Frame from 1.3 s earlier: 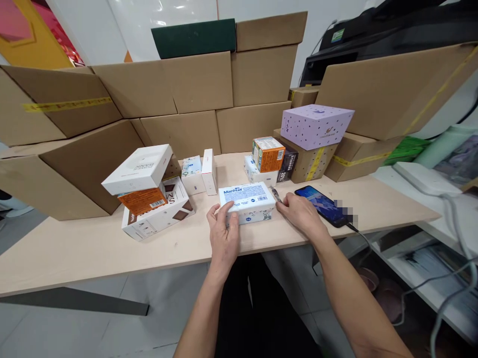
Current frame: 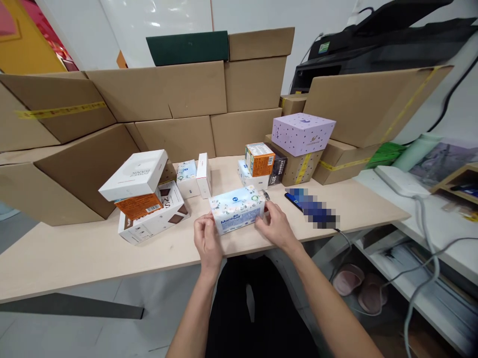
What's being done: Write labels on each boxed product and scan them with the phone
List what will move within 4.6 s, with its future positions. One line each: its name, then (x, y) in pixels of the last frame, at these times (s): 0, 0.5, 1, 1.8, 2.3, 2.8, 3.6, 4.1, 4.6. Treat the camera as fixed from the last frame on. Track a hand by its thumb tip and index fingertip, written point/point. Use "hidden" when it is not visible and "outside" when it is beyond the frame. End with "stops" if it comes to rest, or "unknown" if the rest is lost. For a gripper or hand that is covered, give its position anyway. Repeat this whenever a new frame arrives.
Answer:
black and clear pen: (267, 196) (267, 196) (267, 196) (267, 196) (270, 201) (293, 188) (269, 194) (263, 195) (282, 191)
left hand: (207, 219)/(212, 224) (213, 215)/(208, 208) (213, 215)/(206, 212) (220, 227)/(204, 208) (222, 235)/(216, 211) (233, 230)/(236, 216) stops
right hand: (259, 216)/(258, 210) (263, 210)/(258, 204) (265, 211)/(258, 204) (265, 212)/(260, 209) (268, 205)/(274, 207) (281, 191)/(285, 197) (251, 194)/(251, 201) (246, 196)/(247, 202) (271, 195)/(274, 201)

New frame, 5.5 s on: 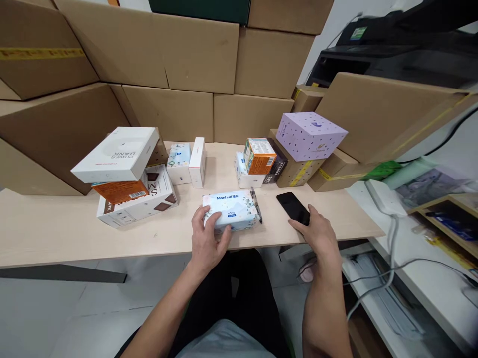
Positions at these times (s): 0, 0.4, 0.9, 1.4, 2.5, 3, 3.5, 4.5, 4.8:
blue floral Manhua tissue pack: (231, 210) (231, 211) (224, 212) (224, 211) (230, 212) (227, 220) (222, 230) (221, 163) (221, 163)
black smartphone: (297, 211) (290, 207) (258, 213) (258, 214) (290, 211) (295, 215) stops
slim white power bank box: (198, 162) (198, 162) (198, 162) (198, 162) (198, 162) (198, 162) (198, 162) (196, 157) (210, 179)
left hand: (226, 227)/(221, 214) (226, 227)/(221, 214) (227, 227)/(221, 215) (226, 227)/(221, 215) (222, 228)/(219, 217) (204, 233)/(212, 232) (190, 236)/(202, 239) (195, 228)/(200, 221) (193, 227)/(193, 218)
right hand: (292, 218)/(309, 205) (286, 218)/(303, 201) (256, 231)/(261, 218) (256, 231)/(263, 217) (281, 214)/(286, 204) (248, 217)/(251, 202) (240, 224)/(242, 209) (184, 171)/(194, 161) (218, 184)/(221, 177)

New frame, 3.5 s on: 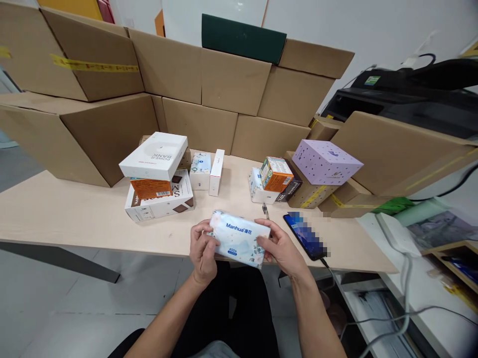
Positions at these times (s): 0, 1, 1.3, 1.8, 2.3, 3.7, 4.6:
blue floral Manhua tissue pack: (239, 239) (243, 175) stops
slim white power bank box: (217, 171) (217, 166) (228, 188) (241, 216) (238, 217) (244, 211) (238, 218)
left hand: (210, 240)/(219, 244) (213, 232)/(219, 226) (212, 231)/(212, 222) (206, 213)/(206, 204) (208, 216)/(203, 207) (208, 220)/(213, 213) (195, 223)/(198, 202)
right hand: (258, 235)/(258, 221) (207, 177)/(217, 170) (239, 194)/(241, 187) (277, 213)/(275, 204) (273, 215)/(273, 205) (278, 221)/(282, 206) (275, 231)/(271, 208)

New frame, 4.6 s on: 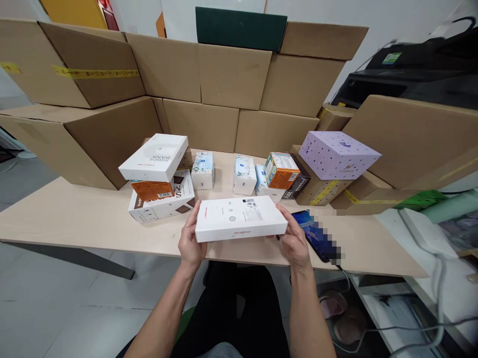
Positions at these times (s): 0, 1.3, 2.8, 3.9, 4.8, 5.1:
black and clear pen: (273, 225) (273, 225) (290, 223) (295, 218) (286, 226) (286, 226)
black smartphone: (317, 236) (317, 236) (317, 236) (317, 236) (314, 232) (310, 229)
left hand: (196, 224)/(199, 202) (207, 216)/(196, 201) (221, 216)/(210, 199) (217, 215)/(206, 199) stops
right hand: (279, 231)/(275, 206) (291, 213)/(285, 213) (274, 217)/(268, 219) (285, 223)/(286, 220) (308, 240)/(333, 229) (308, 238)/(325, 225)

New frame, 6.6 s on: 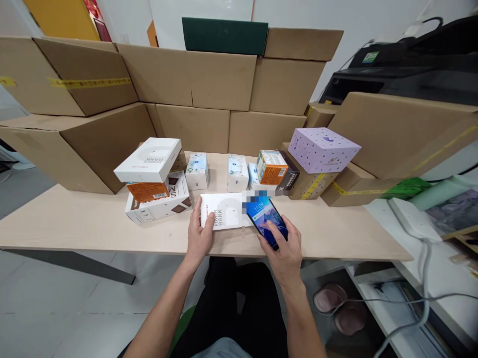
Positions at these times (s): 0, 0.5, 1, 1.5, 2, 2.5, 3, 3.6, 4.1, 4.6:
black smartphone: (267, 220) (301, 223) (297, 220) (305, 228) stops
slim white power bank box: (229, 210) (233, 211) (237, 217) (239, 229) (255, 157) (246, 157) stops
blue floral Manhua tissue pack: (196, 171) (196, 171) (196, 171) (196, 171) (196, 171) (196, 171) (196, 169) (214, 195) (233, 211) (236, 212)
left hand: (212, 212)/(200, 197) (212, 213)/(201, 197) (208, 214)/(198, 198) (202, 216)/(196, 200) (204, 214)/(199, 203) (205, 215)/(200, 204) (205, 215)/(201, 205) (204, 217)/(200, 207) (213, 222)/(208, 203) (208, 216)/(211, 203)
right hand: (265, 235)/(267, 221) (298, 231)/(306, 219) (288, 226)/(295, 213) (265, 241)/(264, 223) (254, 177)/(265, 170) (244, 174)/(258, 165) (189, 176)/(198, 168) (218, 203)/(219, 185) (244, 226)/(258, 200) (256, 223)/(257, 205)

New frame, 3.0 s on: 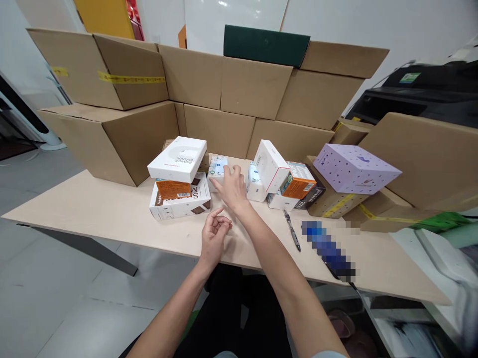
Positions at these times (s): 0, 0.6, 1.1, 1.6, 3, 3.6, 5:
black and clear pen: (292, 230) (292, 230) (292, 230) (292, 230) hidden hidden (306, 217)
blue floral Manhua tissue pack: (218, 171) (234, 199) (252, 219) (256, 221) (262, 219) (260, 223) (257, 223)
left hand: (227, 221)/(222, 209) (226, 222)/(221, 211) (234, 229)/(230, 208) (232, 222)/(234, 208) (236, 229)/(235, 214) (239, 230)/(237, 212) (246, 230)/(247, 221)
right hand: (213, 177)/(222, 171) (240, 209)/(244, 191) (266, 237)/(281, 212) (282, 237)/(280, 216) (287, 238)/(286, 226) (284, 238)/(284, 222) (284, 211)/(279, 217)

